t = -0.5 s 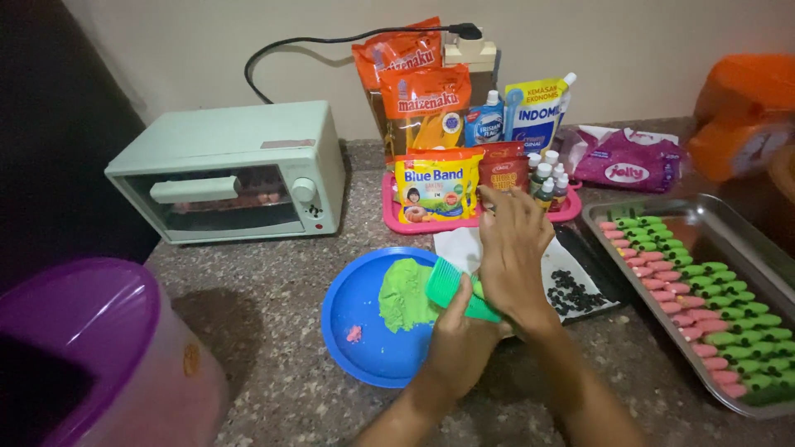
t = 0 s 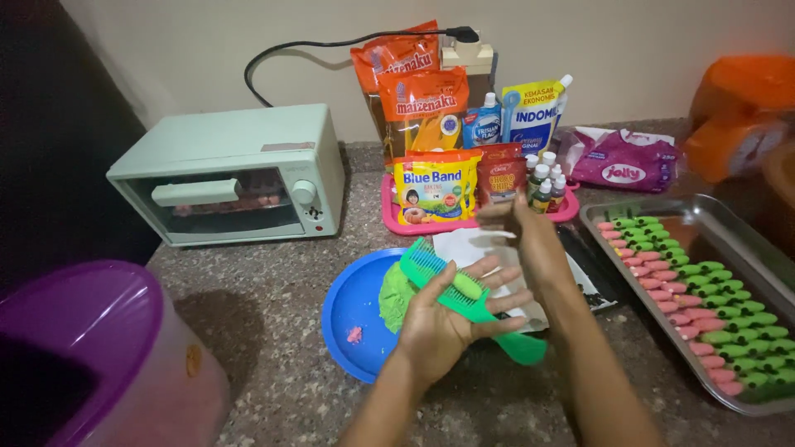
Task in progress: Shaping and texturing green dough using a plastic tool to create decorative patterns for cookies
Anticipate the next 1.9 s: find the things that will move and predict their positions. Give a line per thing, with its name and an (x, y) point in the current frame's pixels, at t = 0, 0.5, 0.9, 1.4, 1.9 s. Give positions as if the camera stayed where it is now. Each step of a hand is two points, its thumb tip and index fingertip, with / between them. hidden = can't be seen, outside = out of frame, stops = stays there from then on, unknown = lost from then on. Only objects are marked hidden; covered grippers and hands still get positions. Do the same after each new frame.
green plastic comb: (471, 305) (471, 315) (472, 309) (503, 323) (534, 309)
small green dough roll: (467, 286) (459, 287) (461, 282) (498, 298) (530, 285)
left hand: (457, 263)/(503, 259) (446, 264)/(497, 261) (450, 259)/(500, 256) (492, 274)/(532, 280) (524, 265)/(555, 268)
right hand: (519, 192)/(475, 217) (459, 255)/(450, 257) (501, 239)/(494, 245) (567, 263)/(557, 261) (571, 265)/(559, 268)

